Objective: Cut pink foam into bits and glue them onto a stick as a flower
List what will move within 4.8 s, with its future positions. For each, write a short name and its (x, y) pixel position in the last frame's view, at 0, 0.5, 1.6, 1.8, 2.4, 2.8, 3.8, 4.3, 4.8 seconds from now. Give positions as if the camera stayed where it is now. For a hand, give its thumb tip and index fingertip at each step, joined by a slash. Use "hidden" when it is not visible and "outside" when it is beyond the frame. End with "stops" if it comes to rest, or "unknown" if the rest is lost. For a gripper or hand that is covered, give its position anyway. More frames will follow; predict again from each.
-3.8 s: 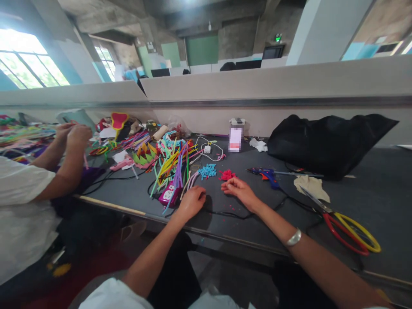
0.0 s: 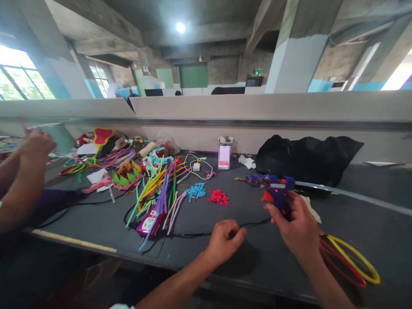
blue hot glue gun: (246, 196) (237, 197) (253, 211) (249, 215) (244, 219) (245, 219) (266, 223) (280, 225) (280, 224)
cream pipe cleaner stick: (174, 209) (174, 209) (174, 209) (174, 209) (174, 209) (174, 209) (174, 209) (177, 201) (180, 193)
left hand: (243, 230)/(238, 240) (245, 232)/(239, 213) (232, 220)/(233, 224) (231, 219)/(234, 210) (232, 219)/(234, 219) (231, 220)/(232, 210) (211, 206)/(210, 206) (175, 197)/(176, 200) (183, 194)/(185, 190)

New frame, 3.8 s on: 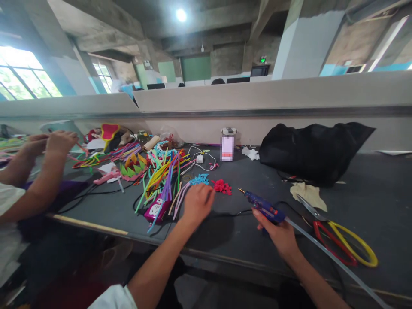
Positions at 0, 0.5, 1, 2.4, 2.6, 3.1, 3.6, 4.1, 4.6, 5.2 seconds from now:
blue hot glue gun: (266, 209) (280, 211) (280, 210) (274, 204) (274, 205) (274, 206) (274, 206) (269, 208) (273, 220) (273, 222)
cream pipe cleaner stick: (178, 197) (181, 189) (183, 182) (241, 220) (241, 221) (241, 224) (241, 223) (232, 218) (225, 199) (227, 200)
left hand: (212, 193)/(212, 194) (179, 186)/(180, 189) (186, 184)/(188, 180) (245, 215)/(246, 214) (248, 213)/(247, 217) (250, 217)/(248, 221) (251, 216)/(250, 220) (241, 206)/(241, 213) (230, 197)/(230, 201) (233, 200)/(232, 204)
right hand: (255, 212)/(256, 217) (267, 214)/(265, 215) (264, 210)/(264, 208) (256, 209)/(258, 203) (255, 210)/(256, 204) (254, 211)/(255, 206) (254, 210)/(255, 207) (250, 210)/(252, 207) (255, 225)/(261, 221) (255, 224)/(264, 228)

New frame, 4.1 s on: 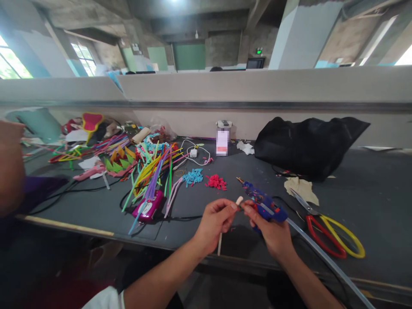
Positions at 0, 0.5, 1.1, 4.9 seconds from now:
blue hot glue gun: (265, 205) (270, 218) (270, 220) hidden
cream pipe cleaner stick: (227, 217) (221, 198) (223, 199) (298, 232)
left hand: (238, 205)/(236, 211) (225, 195)/(225, 199) (228, 197)/(227, 202) (308, 235)/(302, 237)
right hand: (246, 208)/(248, 204) (251, 224)/(256, 219) (251, 223)/(260, 225) unknown

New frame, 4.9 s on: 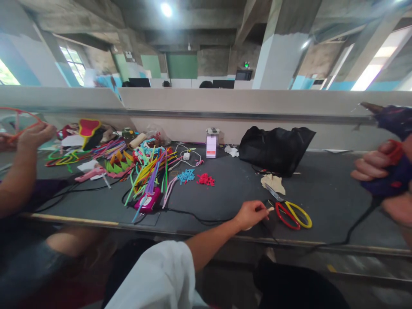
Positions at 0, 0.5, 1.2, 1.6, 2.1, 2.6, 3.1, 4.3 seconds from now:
cream pipe cleaner stick: (265, 212) (205, 254) (199, 194) stops
left hand: (272, 213)/(268, 215) (208, 254)/(204, 261) (206, 183)/(208, 189) (208, 184)/(207, 190) (209, 186)/(208, 190) stops

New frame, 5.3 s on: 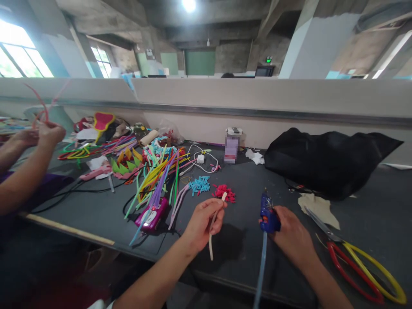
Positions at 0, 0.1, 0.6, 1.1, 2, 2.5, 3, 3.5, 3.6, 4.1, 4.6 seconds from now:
cream pipe cleaner stick: (212, 225) (212, 225) (212, 226) (208, 219) (210, 222) (220, 225) stops
small pink-red piece: hidden hidden hidden hidden (235, 198) (246, 205) (245, 211) (245, 212) (245, 212) (245, 213) (241, 206)
left hand: (223, 203)/(226, 207) (223, 203)/(225, 207) (222, 204)/(225, 207) (215, 197)/(216, 200) (222, 202)/(222, 205) (234, 209)/(232, 212) (240, 212)/(236, 217) (240, 215)/(238, 219) (239, 216)/(238, 220) (241, 219)/(240, 222) (238, 212)/(236, 217)
right hand: (266, 219)/(270, 217) (268, 219)/(268, 216) (275, 226)/(268, 215) (265, 206)/(262, 201) (239, 197)/(238, 200) (253, 207)/(252, 209) (252, 212)/(251, 214) (251, 212)/(251, 216) (251, 213)/(251, 216) (252, 213)/(252, 217) (254, 210)/(249, 206)

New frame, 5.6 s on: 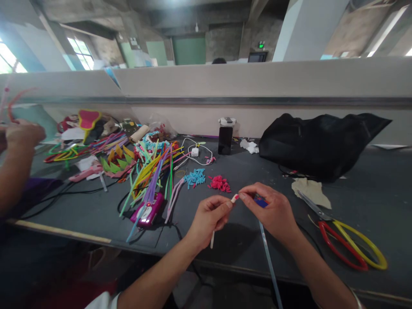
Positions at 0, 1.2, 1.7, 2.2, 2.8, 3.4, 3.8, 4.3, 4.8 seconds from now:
cream pipe cleaner stick: (218, 217) (208, 217) (219, 198) (224, 204) (229, 210) (231, 212) (232, 212) (232, 213) (213, 225)
small pink-red piece: (237, 197) (224, 188) (228, 191) (236, 200) (241, 208) (242, 211) (241, 211) (239, 212) (236, 207)
red and yellow scissors: (335, 229) (335, 229) hidden hidden (295, 238) (295, 240) (297, 240) (297, 240) (303, 245)
left hand: (233, 203)/(233, 207) (221, 195)/(222, 199) (220, 199)/(219, 205) (225, 207)/(227, 212) (233, 212)/(230, 218) (233, 214)/(231, 220) (235, 216)/(231, 220) (233, 216)/(231, 221) (226, 211)/(226, 215)

